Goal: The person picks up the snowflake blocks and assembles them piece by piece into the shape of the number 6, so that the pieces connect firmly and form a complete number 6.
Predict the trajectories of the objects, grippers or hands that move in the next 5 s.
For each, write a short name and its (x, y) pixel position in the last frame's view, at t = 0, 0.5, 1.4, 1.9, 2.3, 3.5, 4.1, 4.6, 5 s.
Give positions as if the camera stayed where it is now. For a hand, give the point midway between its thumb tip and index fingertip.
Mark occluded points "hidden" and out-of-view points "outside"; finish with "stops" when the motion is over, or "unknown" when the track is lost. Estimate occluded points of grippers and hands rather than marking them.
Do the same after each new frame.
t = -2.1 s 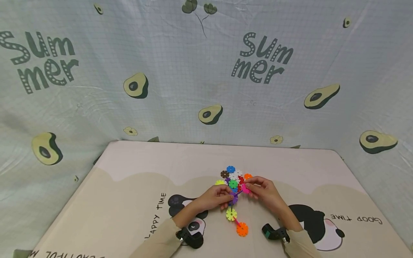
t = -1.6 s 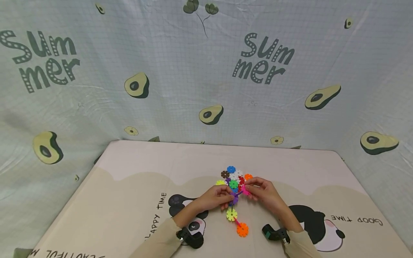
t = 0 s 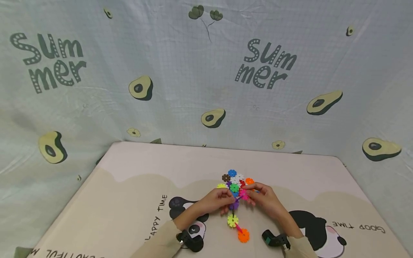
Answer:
chain of multicolored snowflake blocks: (233, 217) (231, 224) stops
pink snowflake block: (243, 193) (238, 200) (236, 205) stops
blue snowflake block: hidden hidden hidden (260, 195) (259, 195) (247, 198) (244, 199) stops
right hand: (242, 191) (235, 195) (242, 188) (252, 186) (257, 195) (246, 197) (242, 199) stops

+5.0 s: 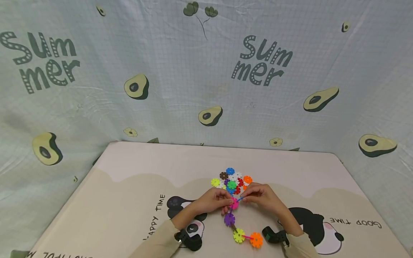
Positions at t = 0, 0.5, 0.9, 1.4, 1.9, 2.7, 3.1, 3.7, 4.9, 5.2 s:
orange snowflake block: (247, 188) (247, 188) (247, 188) (247, 188) (247, 188) (247, 188) (247, 192) (248, 194) (242, 195) (242, 195)
right hand: (240, 198) (239, 197) (236, 198) (234, 198) (243, 189) (245, 190) (245, 194) (245, 194) (240, 192) (240, 192)

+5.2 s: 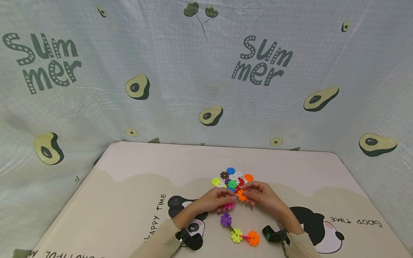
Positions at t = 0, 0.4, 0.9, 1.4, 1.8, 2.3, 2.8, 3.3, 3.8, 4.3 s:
pink snowflake block: (229, 205) (229, 206) (229, 208) (227, 207) (226, 211) stops
blue snowflake block: (236, 198) hidden hidden hidden (231, 205) stops
orange snowflake block: (242, 195) (241, 196) (240, 198) (239, 197) (237, 201) (235, 202) stops

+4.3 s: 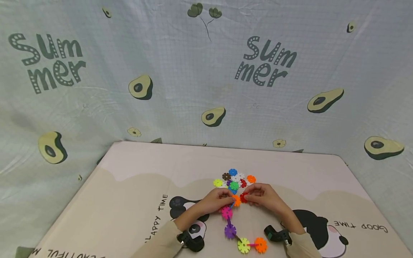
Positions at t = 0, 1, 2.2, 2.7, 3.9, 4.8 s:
right hand: (242, 196) (243, 200) (240, 197) (238, 198) (251, 181) (251, 182)

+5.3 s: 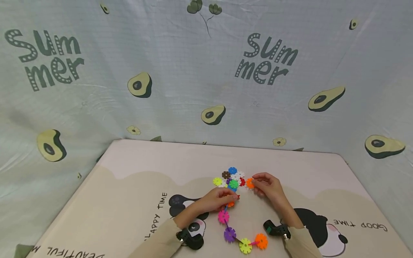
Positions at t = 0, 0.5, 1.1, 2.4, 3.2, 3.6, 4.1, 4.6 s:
chain of multicolored snowflake blocks: (230, 234) (230, 234) (230, 234) (231, 242) (232, 242) stops
pink snowflake block: (223, 216) (223, 216) (223, 216) (221, 226) stops
blue snowflake block: (226, 209) (226, 209) (226, 209) (222, 218) stops
red snowflake block: (237, 197) (237, 196) (236, 197) (231, 204) stops
orange snowflake block: (251, 183) (247, 188) (242, 194) (236, 200) stops
white snowflake block: hidden hidden hidden hidden (249, 185) (248, 188) (246, 191) (247, 195)
right hand: (250, 179) (245, 185) (241, 191) (242, 188) (247, 185) (248, 186) (246, 190) (247, 197)

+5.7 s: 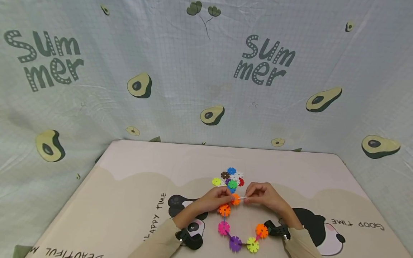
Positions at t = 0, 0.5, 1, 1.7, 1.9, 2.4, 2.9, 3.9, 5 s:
pink snowflake block: (223, 228) (222, 231) (221, 234) stops
blue snowflake block: (224, 219) (222, 222) (220, 224) stops
orange snowflake block: (225, 210) (221, 212) (219, 215) stops
orange snowflake block: (235, 199) (232, 202) (229, 206) stops
green snowflake block: (232, 184) (232, 184) (232, 184) (232, 184) (232, 184) (230, 187) (234, 187) (242, 195) (239, 198)
right hand: (243, 199) (239, 199) (237, 200) (234, 189) (232, 185) (228, 185) (231, 187) (239, 190) (236, 194)

